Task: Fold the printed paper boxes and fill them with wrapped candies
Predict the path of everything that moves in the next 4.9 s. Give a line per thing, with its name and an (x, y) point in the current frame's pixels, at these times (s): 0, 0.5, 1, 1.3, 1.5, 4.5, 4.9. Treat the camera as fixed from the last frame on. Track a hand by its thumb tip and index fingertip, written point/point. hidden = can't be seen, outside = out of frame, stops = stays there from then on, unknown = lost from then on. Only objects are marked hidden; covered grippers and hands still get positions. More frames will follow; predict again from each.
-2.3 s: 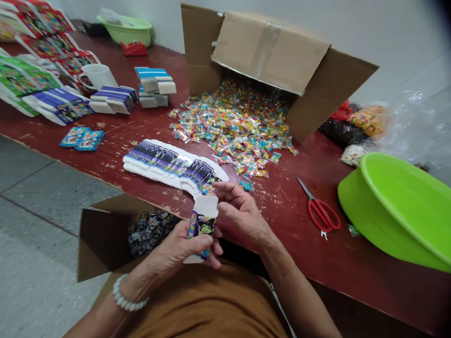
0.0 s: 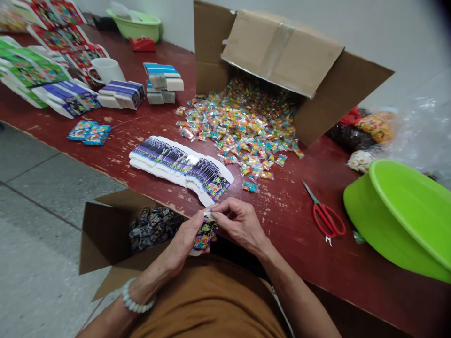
purple printed paper box: (204, 234) (200, 244) (162, 251) (191, 239) (196, 232) hidden hidden
purple printed paper box: (216, 185) (216, 185) (216, 185) (216, 185) (216, 185) (220, 205) (236, 209)
blue wrapped candy: (250, 187) (248, 192) (247, 197) (210, 220) (207, 221) hidden hidden
left hand: (205, 211)/(218, 217) (205, 232)/(207, 228) (172, 251)/(178, 243) (202, 242)/(202, 233) (204, 240)/(205, 230) (213, 190)/(211, 195) (231, 198)/(234, 201)
right hand: (213, 213)/(212, 216) (240, 192)/(234, 187) (242, 200)/(245, 199) (209, 225)/(207, 226) (208, 230)/(202, 216) (236, 189)/(238, 188) (253, 192)/(252, 185)

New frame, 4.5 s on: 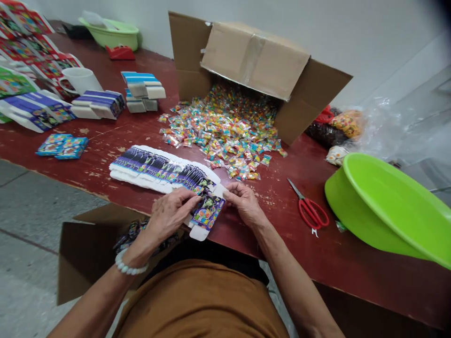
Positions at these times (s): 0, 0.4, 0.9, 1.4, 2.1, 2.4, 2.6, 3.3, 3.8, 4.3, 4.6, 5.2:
purple printed paper box: (208, 211) (224, 214) (209, 219) (210, 213) (206, 234) (202, 234) (204, 232) (206, 235) (204, 238) (202, 259) (189, 259) (164, 253)
left hand: (200, 196)/(199, 202) (217, 203)/(222, 205) (226, 223)/(221, 222) (214, 219)/(198, 193) (211, 219)/(199, 207) (201, 207)/(214, 230) (202, 206)/(215, 227) (208, 214)/(218, 219) (206, 213)/(217, 216) (213, 252)/(213, 227) (196, 248)/(195, 233) (171, 262)/(176, 246)
right hand: (222, 193)/(226, 192) (239, 194)/(238, 188) (223, 210)/(220, 194) (219, 204)/(223, 193) (211, 214)/(214, 214) (211, 214)/(209, 218) (210, 214)/(210, 213) (214, 215)/(215, 217) (213, 222)/(207, 221) (200, 239)/(200, 243) (240, 188)/(232, 185) (243, 197)/(238, 191)

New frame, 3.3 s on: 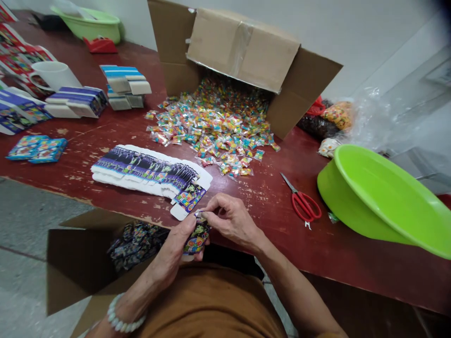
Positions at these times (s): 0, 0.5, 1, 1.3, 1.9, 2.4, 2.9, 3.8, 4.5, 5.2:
purple printed paper box: (197, 237) (194, 240) (193, 262) (179, 262) (153, 258) (174, 248) (174, 246) (170, 256) (117, 250) hidden
purple printed paper box: (190, 196) (190, 196) (190, 196) (190, 196) (190, 196) (190, 196) (190, 196) (190, 196) (188, 200) (187, 212)
orange wrapped candy: hidden hidden hidden hidden (231, 194) (174, 243) (178, 236) hidden hidden hidden
left hand: (197, 215)/(210, 219) (196, 214)/(209, 216) (204, 254)/(205, 227) (186, 250)/(187, 234) (160, 267)/(165, 249) (181, 260)/(187, 240) (185, 252)/(186, 232) (164, 220)/(190, 216) (105, 230)/(117, 221) (167, 219)/(165, 201)
right hand: (204, 215)/(205, 218) (203, 223)/(196, 222) (190, 241)/(191, 245) (233, 186)/(224, 182) (235, 195)/(230, 189) (177, 238)/(174, 242) (180, 233)/(178, 231) (175, 234)/(177, 237) (193, 198)/(197, 186) (201, 197)/(207, 197)

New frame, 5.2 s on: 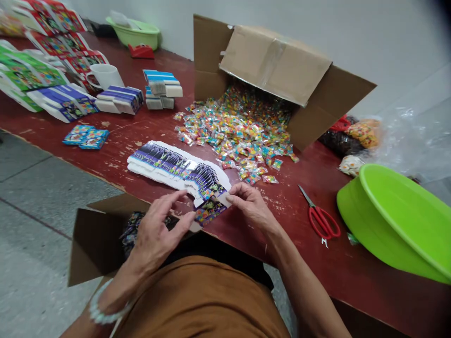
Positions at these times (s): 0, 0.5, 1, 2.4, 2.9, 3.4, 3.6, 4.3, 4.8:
purple printed paper box: (211, 208) (207, 243) (211, 220) (209, 234) (209, 245) (167, 257) (193, 238) (201, 241) (199, 246)
red and yellow wrapped candy: (270, 179) (270, 179) (270, 179) (270, 179) (267, 182) (265, 185) (228, 206) hidden hidden
left hand: (194, 211)/(191, 195) (221, 243)/(220, 242) (218, 223)/(202, 201) (210, 212)/(218, 226) (213, 228)/(215, 225) (176, 252)/(178, 246) (203, 234)/(202, 228) (210, 221)/(213, 226) (205, 221)/(211, 225)
right hand: (225, 195)/(229, 197) (219, 210)/(217, 203) (220, 211)/(226, 198) (217, 208)/(218, 212) (254, 181)/(249, 178) (265, 179)/(268, 179) (235, 202)/(235, 196) (205, 228)/(205, 220) (211, 226)/(208, 215)

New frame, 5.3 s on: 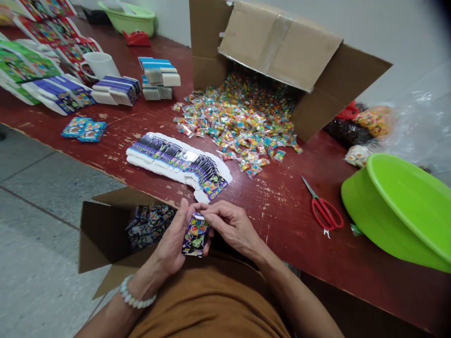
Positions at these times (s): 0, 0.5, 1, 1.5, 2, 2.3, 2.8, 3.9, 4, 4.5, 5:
purple printed paper box: (214, 186) (214, 186) (213, 187) (214, 186) (206, 233) (201, 221) (209, 209) (213, 230) (212, 227) stops
left hand: (192, 198)/(209, 209) (197, 202)/(215, 204) (165, 213)/(154, 196) (202, 206)/(189, 186) (220, 241)/(225, 232) (219, 219)/(215, 218) (208, 217)/(200, 193) (215, 210)/(213, 213) (217, 210)/(213, 210) (210, 197)/(223, 206) (212, 198)/(224, 214)
right hand: (206, 218)/(202, 225) (201, 225)/(200, 232) (219, 185)/(230, 173) (232, 176)/(235, 182) (217, 198)/(219, 196) (211, 213)/(209, 204) (217, 203)/(222, 195) (219, 207)/(223, 210) (220, 206)/(221, 199) (217, 206)/(216, 209) (216, 208)/(214, 209)

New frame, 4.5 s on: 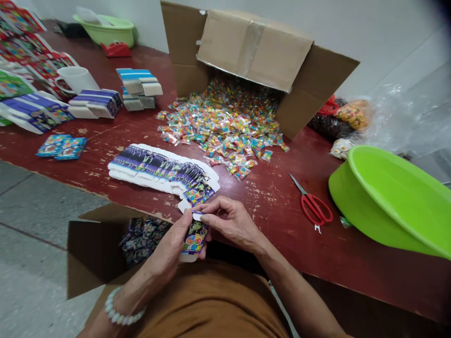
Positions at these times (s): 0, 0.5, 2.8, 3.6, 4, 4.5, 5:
purple printed paper box: (195, 237) (194, 238) (160, 253) (183, 243) (182, 245) (178, 247) hidden
multicolored wrapped candy: (242, 173) (242, 173) (216, 199) hidden hidden hidden hidden
left hand: (194, 207)/(211, 214) (197, 208)/(212, 222) (168, 254)/(170, 239) (189, 219)/(197, 221) (178, 208)/(199, 212) (186, 210)/(201, 215) (130, 223)/(119, 213)
right hand: (202, 216)/(202, 219) (200, 219)/(199, 219) (218, 195)/(221, 193) (193, 224)/(193, 214) (193, 225)/(193, 230) (187, 237)/(186, 239) (206, 193)/(220, 186)

